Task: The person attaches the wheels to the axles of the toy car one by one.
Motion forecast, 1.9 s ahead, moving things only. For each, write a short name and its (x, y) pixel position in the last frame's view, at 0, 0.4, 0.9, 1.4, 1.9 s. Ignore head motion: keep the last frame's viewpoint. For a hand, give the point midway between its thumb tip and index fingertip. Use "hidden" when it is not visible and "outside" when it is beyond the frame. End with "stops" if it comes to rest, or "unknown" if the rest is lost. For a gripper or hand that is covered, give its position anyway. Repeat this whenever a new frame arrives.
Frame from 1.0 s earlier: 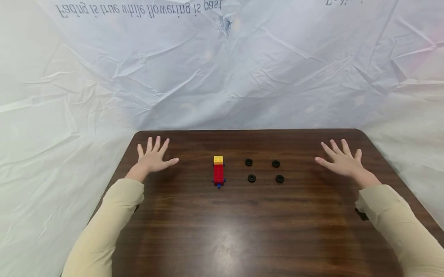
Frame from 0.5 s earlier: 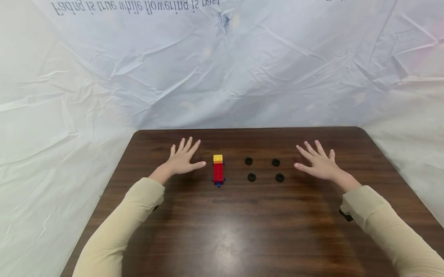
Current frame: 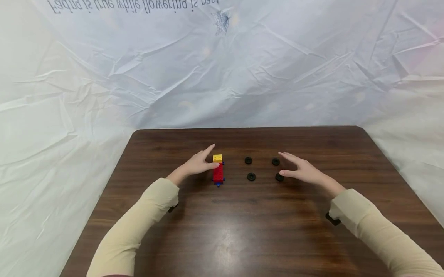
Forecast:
left hand: (218, 155) (222, 159) stops
right hand: (283, 163) (279, 169) (278, 177) stops

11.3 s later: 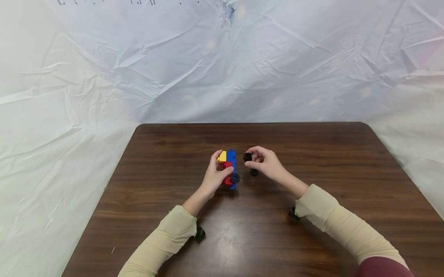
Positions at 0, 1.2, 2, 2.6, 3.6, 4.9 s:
black toy wheel: (248, 158) (241, 160) (240, 159) (237, 158) (238, 157) hidden
left hand: (228, 158) (232, 161) (233, 161) (231, 161) (232, 161) (235, 171)
right hand: (248, 159) (241, 161) (240, 161) (237, 159) (237, 159) (242, 163)

